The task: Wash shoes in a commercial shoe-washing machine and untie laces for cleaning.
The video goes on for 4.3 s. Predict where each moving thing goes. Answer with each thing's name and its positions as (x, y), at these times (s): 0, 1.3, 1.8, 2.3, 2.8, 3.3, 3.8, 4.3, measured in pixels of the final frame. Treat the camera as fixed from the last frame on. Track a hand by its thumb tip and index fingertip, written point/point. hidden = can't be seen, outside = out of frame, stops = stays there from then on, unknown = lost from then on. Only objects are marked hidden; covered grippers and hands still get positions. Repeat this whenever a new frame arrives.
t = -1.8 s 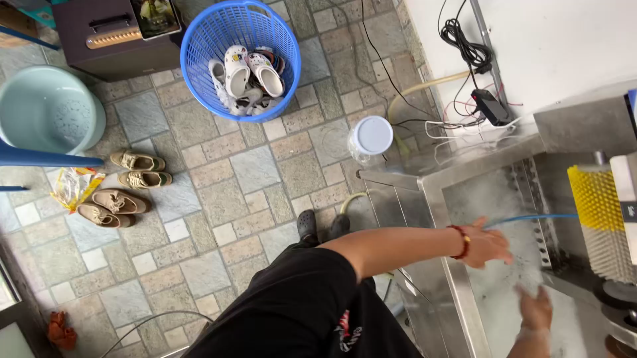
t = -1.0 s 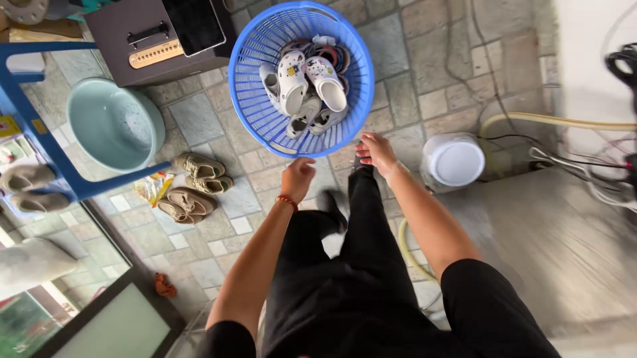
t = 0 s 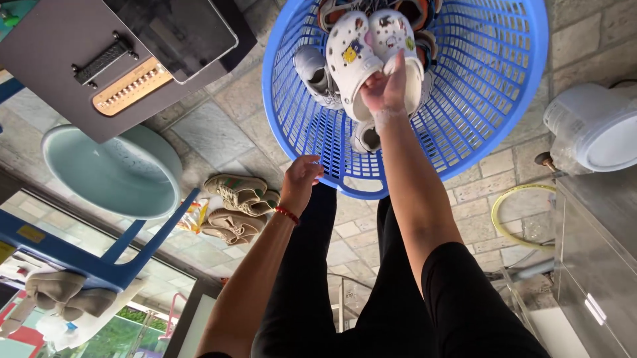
white clog with yellow and blue charm: (352, 62) outside outside outside outside outside outside outside
white clog with small dark charms: (398, 52) outside outside outside outside outside outside outside
cream sneaker with dark sole: hidden (357, 122) (427, 118) outside outside outside outside outside
cream sneaker with dark sole: (365, 136) (367, 186) outside outside outside outside outside outside
left hand: (316, 167)/(320, 160) (343, 170)/(342, 166) (401, 332)/(402, 329) outside outside outside outside outside
right hand: (407, 53)/(375, 53) outside outside outside outside outside outside outside

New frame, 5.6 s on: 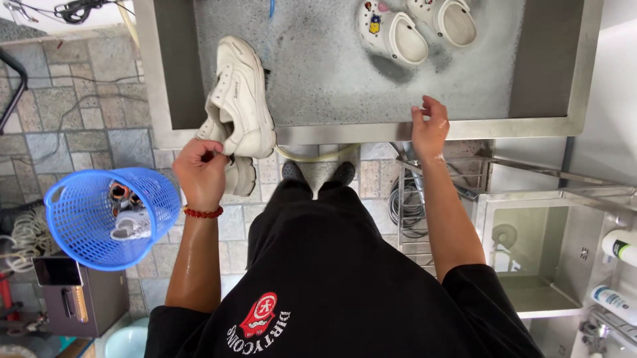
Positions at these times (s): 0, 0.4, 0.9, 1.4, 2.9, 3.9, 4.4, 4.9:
white clog with yellow and blue charm: (391, 33) (391, 33) (391, 33) (391, 33) (428, 55) (471, 35) (434, 53) (444, 34)
white clog with small dark charms: (445, 17) (445, 17) (445, 17) (445, 17) (464, 11) outside stops
cream sneaker with dark sole: (242, 97) (274, 89) (294, 84) (323, 54) (351, 37) (300, 39) stops
cream sneaker with dark sole: (229, 159) (342, 158) (351, 149) (312, 42) outside outside stops
left hand: (222, 155)/(220, 149) (248, 152)/(246, 146) (259, 139)/(260, 133) (298, 79)/(301, 79) (343, 82)/(330, 87) (355, 85)/(344, 84) (348, 79)/(350, 57) (363, 87)/(361, 79)
right hand: (417, 107)/(426, 97) (417, 108)/(422, 97) (407, 108)/(413, 98) (387, 95)/(394, 82) (432, 74)/(437, 67) (480, 50)/(481, 42) (445, 71)/(439, 56) (447, 52)/(450, 42)

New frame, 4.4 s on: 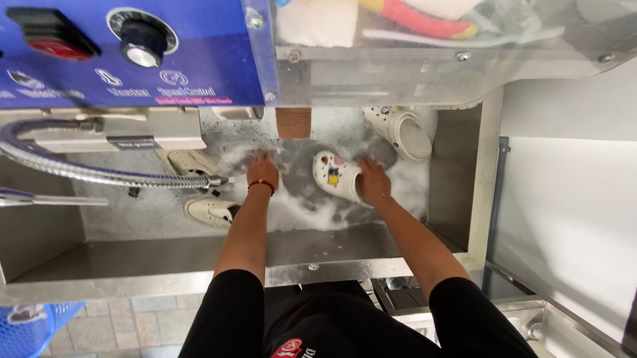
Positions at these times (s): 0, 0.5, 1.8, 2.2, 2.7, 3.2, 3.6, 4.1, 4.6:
white clog with yellow and blue charm: (338, 176) (347, 160) (331, 129) (315, 156) stops
cream sneaker with dark sole: (189, 164) (189, 164) (189, 164) (189, 164) (159, 177) (187, 178) (260, 193) (292, 188) (322, 179)
cream sneaker with dark sole: (212, 211) (212, 211) (224, 219) (208, 218) (275, 200) (338, 203) (363, 201) (405, 142) (401, 134)
left hand: (268, 168)/(270, 147) (276, 189)/(275, 179) (254, 217)/(251, 193) (238, 195)/(238, 194) (189, 202)/(163, 185) (198, 191)/(193, 189) (250, 196)/(254, 187) (270, 198)/(285, 186) (311, 190)/(319, 178)
right hand: (363, 175)/(358, 158) (365, 156)/(369, 146) (332, 140)/(319, 130) (286, 211)/(271, 195) (315, 199)/(320, 195) (351, 201)/(359, 187) (382, 195)/(377, 181) (413, 148)/(417, 150) (353, 190)/(360, 171)

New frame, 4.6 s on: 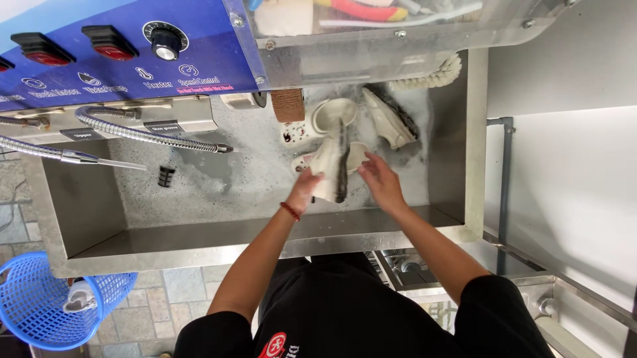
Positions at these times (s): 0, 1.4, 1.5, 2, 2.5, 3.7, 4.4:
cream sneaker with dark sole: (330, 162) (374, 122) (384, 123) (368, 86) stops
white low-top sneaker: hidden hidden hidden hidden outside outside (125, 307)
white low-top sneaker: hidden hidden hidden hidden outside outside (114, 310)
orange and blue chunky sneaker: hidden hidden hidden hidden outside outside (134, 283)
orange and blue chunky sneaker with white tag: hidden hidden hidden hidden (169, 305) (169, 305) (171, 292)
left hand: (321, 173)/(327, 164) (206, 233)/(198, 226) (205, 234)/(198, 227) (269, 212)/(269, 207) (222, 303)/(221, 298) (154, 326)/(152, 328) (153, 311)/(151, 307)
right hand: (360, 170)/(366, 153) (379, 137)/(388, 126) (388, 133)/(393, 130) (392, 153)/(390, 161) (259, 250)/(262, 243) (181, 284)/(178, 278) (182, 283)/(179, 280)

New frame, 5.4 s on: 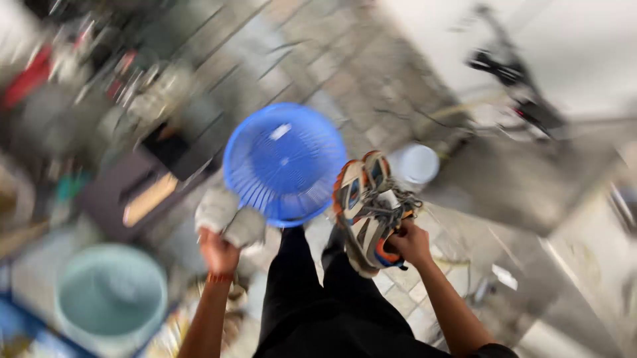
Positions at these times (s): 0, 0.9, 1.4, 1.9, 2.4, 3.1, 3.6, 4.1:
white low-top sneaker: (244, 227) outside outside outside outside outside stops
white low-top sneaker: (214, 212) outside outside outside outside outside outside outside
orange and blue chunky sneaker: (360, 217) outside outside outside outside outside outside outside
orange and blue chunky sneaker with white tag: (386, 194) outside outside outside outside outside outside outside
left hand: (233, 232)/(226, 216) (625, 147)/outside outside outside outside outside outside outside
right hand: (391, 236)/(400, 232) outside outside outside outside outside outside outside

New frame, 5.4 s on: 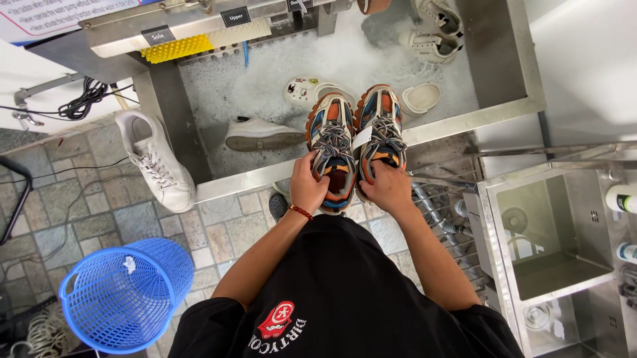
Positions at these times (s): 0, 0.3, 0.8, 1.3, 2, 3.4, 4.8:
orange and blue chunky sneaker: (331, 149) (326, 156) (293, 148) (285, 146) (281, 156) (261, 145) (234, 138)
orange and blue chunky sneaker with white tag: (380, 137) (395, 126) (387, 126) (386, 128) (382, 124) (359, 140) (359, 140)
left hand: (325, 176)/(315, 152) (315, 177)/(307, 158) (274, 175)/(270, 160) (263, 173)/(263, 158) (260, 178)/(261, 165) (246, 183)/(242, 182) (221, 176)/(222, 173)
right hand: (362, 183)/(373, 172) (386, 167)/(392, 160) (378, 170)/(391, 163) (378, 170)/(394, 159) (361, 166)/(368, 158) (306, 172)/(309, 152) (305, 174)/(299, 180)

